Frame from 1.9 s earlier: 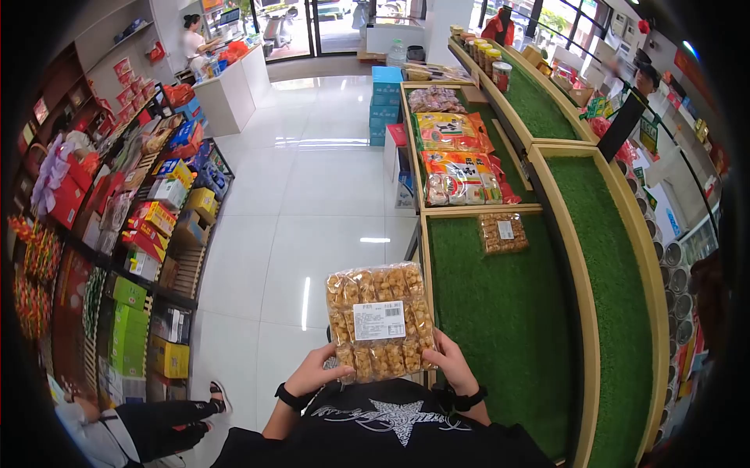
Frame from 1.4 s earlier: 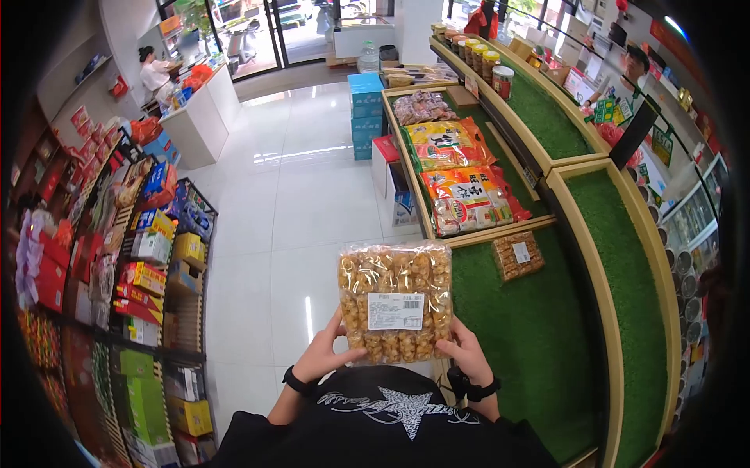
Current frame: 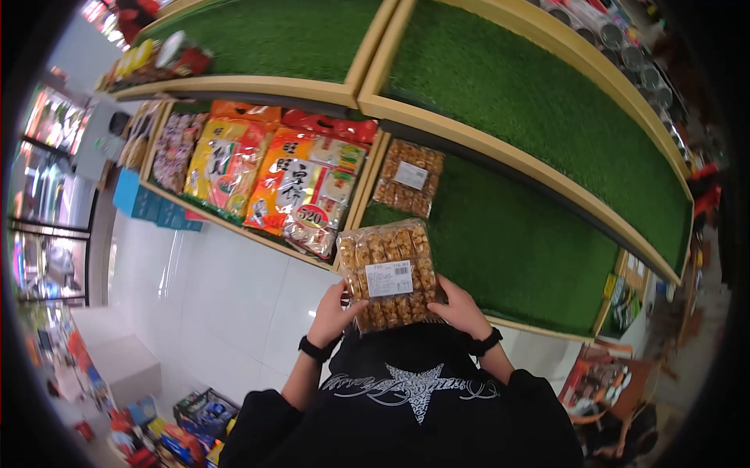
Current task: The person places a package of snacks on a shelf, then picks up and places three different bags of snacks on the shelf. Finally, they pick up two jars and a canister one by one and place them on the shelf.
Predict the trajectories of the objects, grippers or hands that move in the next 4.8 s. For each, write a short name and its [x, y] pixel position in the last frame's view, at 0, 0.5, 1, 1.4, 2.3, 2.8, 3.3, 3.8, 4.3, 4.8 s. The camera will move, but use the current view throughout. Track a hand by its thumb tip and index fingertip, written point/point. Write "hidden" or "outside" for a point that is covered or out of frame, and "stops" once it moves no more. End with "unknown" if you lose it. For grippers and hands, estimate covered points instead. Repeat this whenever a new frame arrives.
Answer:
clear pack of golden snacks with white label: [389, 276] [399, 224] [393, 229] stops
clear pack of golden snacks with white label: hidden hidden hidden [628, 265] [628, 265] [628, 265] [628, 265] [628, 265] [629, 263] [614, 281]
left hand: [364, 304]/[353, 282] [372, 239]/[367, 220] [365, 244]/[360, 227] [378, 275]/[381, 268] [540, 403]/[544, 399] [599, 393]/[600, 393] [632, 366]/[633, 367] [641, 328]/[643, 324] [639, 281]/[628, 272] [620, 293]/[606, 287]
right hand: [429, 306]/[435, 275] [413, 254]/[420, 244] [408, 259]/[429, 251] [470, 335]/[476, 326] [504, 455]/[506, 452] [549, 443]/[549, 441] [591, 411]/[591, 408] [638, 352]/[638, 348] [630, 288]/[629, 283] [620, 300]/[617, 298]

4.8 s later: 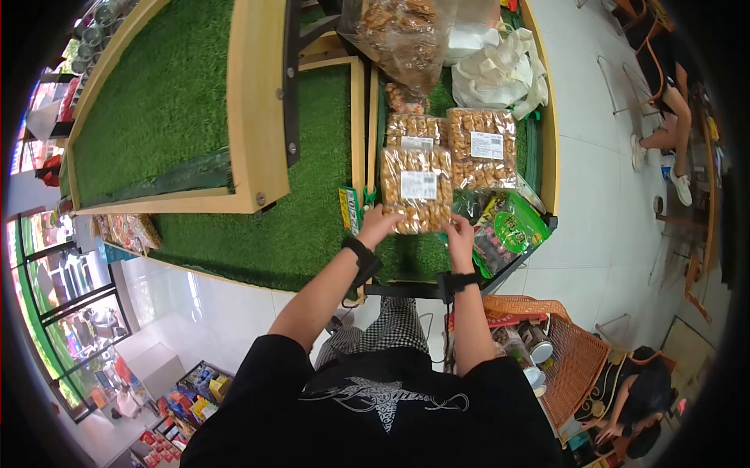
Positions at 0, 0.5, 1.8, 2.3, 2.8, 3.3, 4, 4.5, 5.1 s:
clear pack of golden snacks with white label: [417, 190] [398, 247] [176, 397] [124, 345] [112, 301] [126, 254] [151, 207] [158, 201] [152, 197]
left hand: [402, 215]/[381, 206] [357, 286]/[352, 254] [196, 420]/[184, 407] [142, 370]/[135, 361] [124, 325]/[119, 312] [129, 271]/[131, 251] [151, 215]/[155, 200] [147, 235]/[154, 225] [138, 249]/[143, 243]
right hand: [442, 224]/[448, 218] [434, 293]/[446, 284] [188, 405]/[174, 380] [129, 341]/[122, 322] [125, 302]/[121, 282] [144, 269]/[153, 260] [170, 216]/[178, 203] [170, 212]/[183, 211] [170, 229]/[181, 223]

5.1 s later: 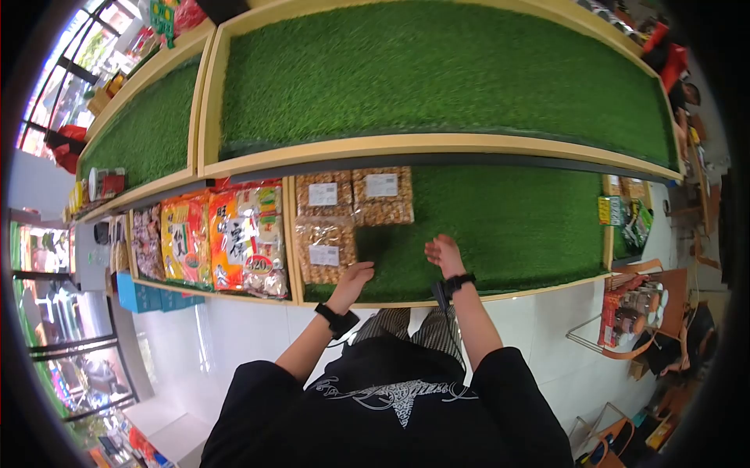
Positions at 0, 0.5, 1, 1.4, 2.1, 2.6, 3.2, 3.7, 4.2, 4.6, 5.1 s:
clear pack of golden snacks with white label: [634, 188] [634, 188] [634, 188] [634, 188] [634, 188] [634, 188] [634, 188] [634, 177] [646, 206] [663, 253] [616, 384]
left hand: [370, 273]/[372, 264] [508, 321]/[518, 316] [611, 385]/[615, 388] [625, 379]/[628, 381] [678, 287]/[679, 288] [671, 245]/[671, 243] [669, 196]/[661, 193] [635, 188]/[623, 190] [640, 215]/[636, 219] [660, 291]/[652, 281] [611, 411]/[596, 412]
right hand: [434, 239]/[438, 235] [568, 352]/[567, 347] [591, 429]/[590, 425] [595, 430]/[593, 425] [666, 349]/[663, 346] [678, 270]/[675, 270] [665, 193]/[659, 192] [640, 196]/[638, 192] [654, 215]/[652, 216] [667, 263]/[658, 253] [632, 365]/[623, 357]

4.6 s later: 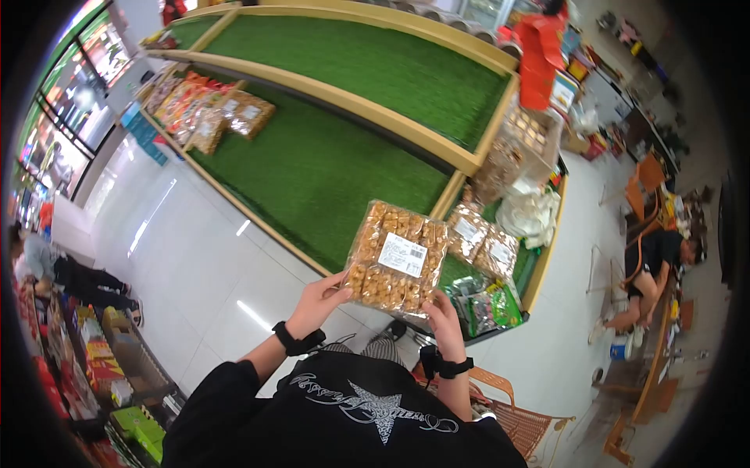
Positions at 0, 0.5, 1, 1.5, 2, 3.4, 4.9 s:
clear pack of golden snacks with white label: [398, 257] [215, 311] [174, 284] [157, 209] [187, 158] [233, 152] [224, 139]
left hand: [348, 291]/[351, 274] [192, 361]/[184, 334] [167, 322]/[161, 306] [145, 241]/[141, 235] [161, 171]/[167, 165] [219, 146]/[225, 140] [208, 144]/[215, 145]
right hand: [425, 302]/[428, 290] [248, 346]/[248, 319] [191, 295]/[190, 267] [176, 203]/[173, 183] [191, 166]/[203, 150] [225, 155]/[243, 158] [229, 178]/[240, 180]

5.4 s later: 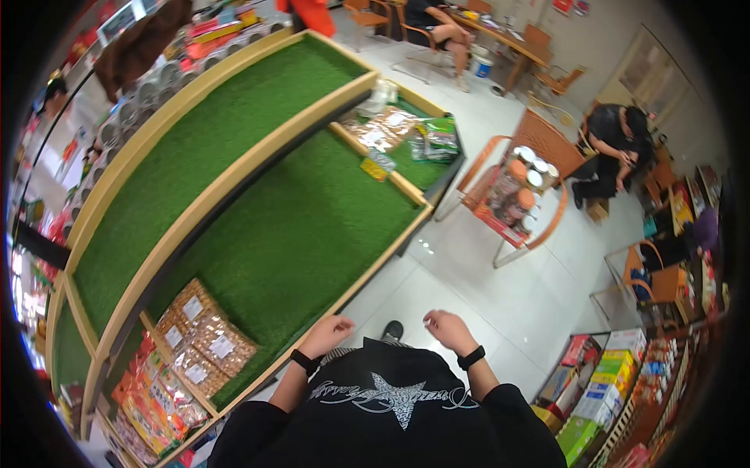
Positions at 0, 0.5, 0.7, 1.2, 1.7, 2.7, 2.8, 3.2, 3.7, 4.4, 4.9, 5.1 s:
left hand: [350, 332]/[351, 326] [393, 338]/[394, 336] [410, 327]/[408, 326] [428, 257]/[428, 256] [412, 237]/[410, 236] [443, 169]/[439, 172] [437, 164]/[434, 167] [421, 131]/[420, 134] [387, 142]/[374, 154] [398, 139]/[381, 148] [392, 148]/[383, 168] [396, 154]/[382, 171]
right hand: [426, 326]/[426, 319] [474, 389]/[472, 384] [472, 388]/[472, 385] [479, 344]/[472, 346] [496, 277]/[496, 278] [482, 141]/[480, 144] [474, 139]/[472, 143] [447, 124]/[446, 128] [398, 141]/[398, 144] [401, 140]/[406, 146] [408, 144]/[411, 148] [407, 147]/[408, 151]

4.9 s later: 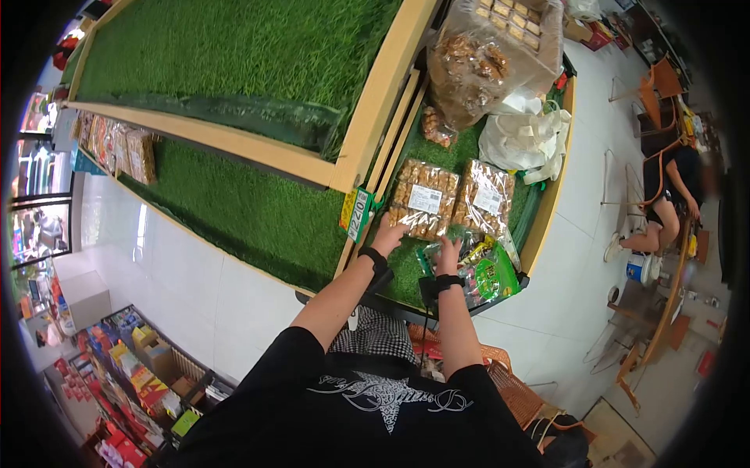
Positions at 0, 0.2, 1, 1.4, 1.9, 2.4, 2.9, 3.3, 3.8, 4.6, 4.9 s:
clear pack of golden snacks with white label: [423, 201] [420, 201] [351, 288] [160, 374] [150, 353] [115, 285] [111, 245] [104, 234] [88, 236] [98, 204] [114, 189]
left hand: [408, 221]/[387, 214] [408, 230]/[382, 213] [282, 342]/[282, 303] [168, 416]/[138, 389] unknown
right hand: [446, 236]/[451, 239] [438, 238]/[444, 236] [396, 331]/[409, 301] [209, 408]/[201, 373] [155, 401]/[153, 366] [104, 314]/[108, 285] [95, 261]/[103, 236] [88, 254]/[96, 229] [80, 260]/[84, 237] [104, 228]/[114, 208] [122, 206]/[137, 193]

